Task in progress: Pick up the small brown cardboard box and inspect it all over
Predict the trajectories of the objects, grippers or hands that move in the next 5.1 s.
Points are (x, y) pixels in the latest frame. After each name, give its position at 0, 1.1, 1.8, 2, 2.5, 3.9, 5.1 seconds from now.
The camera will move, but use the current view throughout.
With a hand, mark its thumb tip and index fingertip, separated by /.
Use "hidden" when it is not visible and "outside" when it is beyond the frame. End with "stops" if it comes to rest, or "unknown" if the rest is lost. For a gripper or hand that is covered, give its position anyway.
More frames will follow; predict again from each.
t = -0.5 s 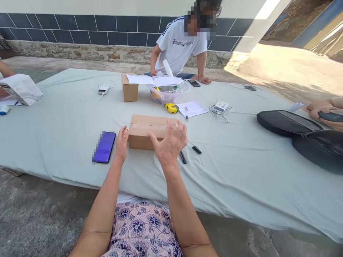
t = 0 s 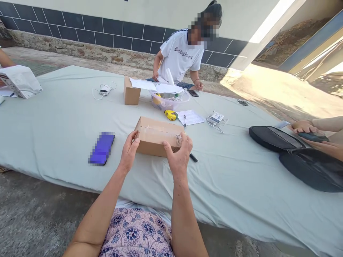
small brown cardboard box with scribbles: (159, 137) (165, 137) (164, 139) (167, 138) (166, 138) (164, 135) (154, 141)
left hand: (137, 138)/(139, 132) (142, 145)/(139, 133) (153, 140)/(150, 135) (156, 145)/(156, 132) (150, 152)/(150, 130) (141, 139)/(135, 137) (137, 136)/(128, 133)
right hand: (164, 141)/(180, 132) (191, 145)/(193, 141) (189, 149)/(192, 147) (190, 149)/(193, 148) (190, 150)/(193, 148) (173, 143)/(195, 141) (188, 150)/(182, 149)

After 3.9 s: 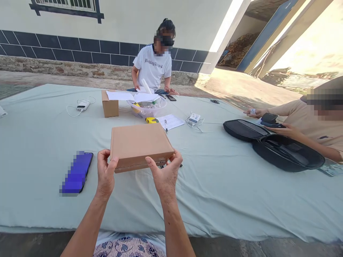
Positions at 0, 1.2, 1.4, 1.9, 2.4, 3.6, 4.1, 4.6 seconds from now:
small brown cardboard box with scribbles: (141, 147) (131, 156) (129, 159) (131, 165) (130, 160) (132, 170) (135, 170) (128, 170)
left hand: (116, 156)/(110, 154) (110, 153)/(102, 152) (109, 154)/(97, 147) (118, 162)/(106, 143) (140, 184)/(129, 153) (109, 160)/(111, 153) (129, 168)/(117, 161) (114, 161)/(109, 156)
right hand: (148, 156)/(171, 148) (163, 161)/(158, 160) (156, 164)/(154, 158) (141, 170)/(142, 160) (137, 169)/(141, 163) (158, 167)/(157, 163) (146, 168)/(157, 167) (151, 168)/(150, 160)

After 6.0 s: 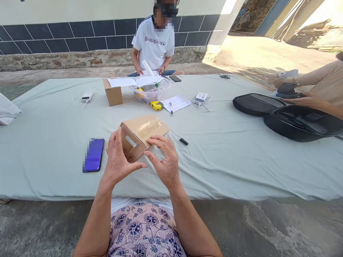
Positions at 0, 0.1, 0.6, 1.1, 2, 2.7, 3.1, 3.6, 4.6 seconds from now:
small brown cardboard box with scribbles: (143, 136) (144, 136) (143, 141) (141, 148) (135, 140) (147, 136) (151, 138) (153, 136) (142, 136)
left hand: (146, 160)/(120, 127) (146, 159)/(121, 126) (136, 158)/(117, 130) (114, 151)/(106, 128) (106, 137)/(112, 136) (118, 140)/(123, 137) (122, 139)/(128, 135) (125, 139)/(129, 135) (118, 142)/(120, 139)
right hand: (145, 149)/(146, 141) (146, 150)/(147, 141) (159, 144)/(164, 136) (183, 137)/(176, 137) (171, 147)/(167, 138) (188, 140)/(179, 132) (192, 138)/(183, 131) (163, 142)/(191, 125) (174, 143)/(172, 135)

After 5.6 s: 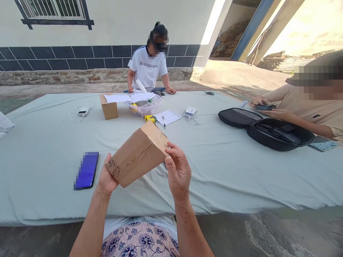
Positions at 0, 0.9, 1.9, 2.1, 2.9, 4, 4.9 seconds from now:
small brown cardboard box with scribbles: (138, 153) (151, 153) (143, 156) (138, 165) (128, 156) (140, 153) (141, 157)
left hand: (112, 155)/(123, 151) (135, 192)/(112, 144) (122, 167)/(110, 142) (112, 158)/(112, 146) (103, 154)/(108, 152) (114, 155)/(122, 154) (100, 154)/(112, 150)
right hand: (166, 157)/(164, 151) (189, 149)/(182, 150) (169, 151)/(175, 141) (168, 152)/(167, 143) (160, 158)/(160, 154) (170, 154)/(172, 148) (175, 154)/(175, 152)

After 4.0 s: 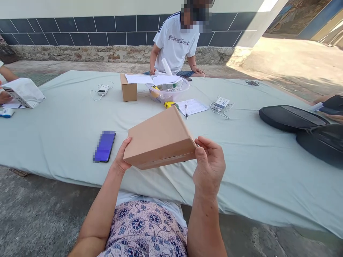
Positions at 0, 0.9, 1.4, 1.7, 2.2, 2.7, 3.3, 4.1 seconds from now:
small brown cardboard box with scribbles: (160, 139) (160, 143) (164, 138) (164, 140) (161, 135) (151, 135) (149, 141) (146, 135)
left hand: (131, 137)/(138, 137) (119, 133)/(129, 131) (140, 144)/(140, 131) (143, 142)/(140, 131) (147, 149)/(132, 133) (143, 141)/(122, 135) (131, 136)/(120, 134) (116, 131)/(123, 133)
right hand: (198, 145)/(200, 140) (204, 146)/(203, 144) (206, 143)/(201, 146) (203, 143)/(199, 144) (176, 143)/(194, 136) (164, 145)/(183, 138) (183, 145)/(182, 141) (174, 148)/(175, 144)

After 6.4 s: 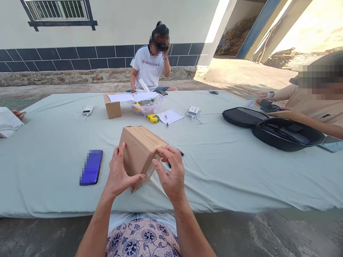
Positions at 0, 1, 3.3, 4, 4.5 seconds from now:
small brown cardboard box with scribbles: (141, 155) (147, 162) (137, 194) (146, 169) (151, 172)
left hand: (144, 173)/(125, 142) (129, 187)/(125, 145) (109, 169)/(140, 170) (126, 177)/(129, 147) (124, 204)/(124, 149)
right hand: (156, 158)/(157, 150) (175, 157)/(166, 151) (171, 150)/(164, 145) (162, 162)/(165, 141) (179, 151)/(169, 140)

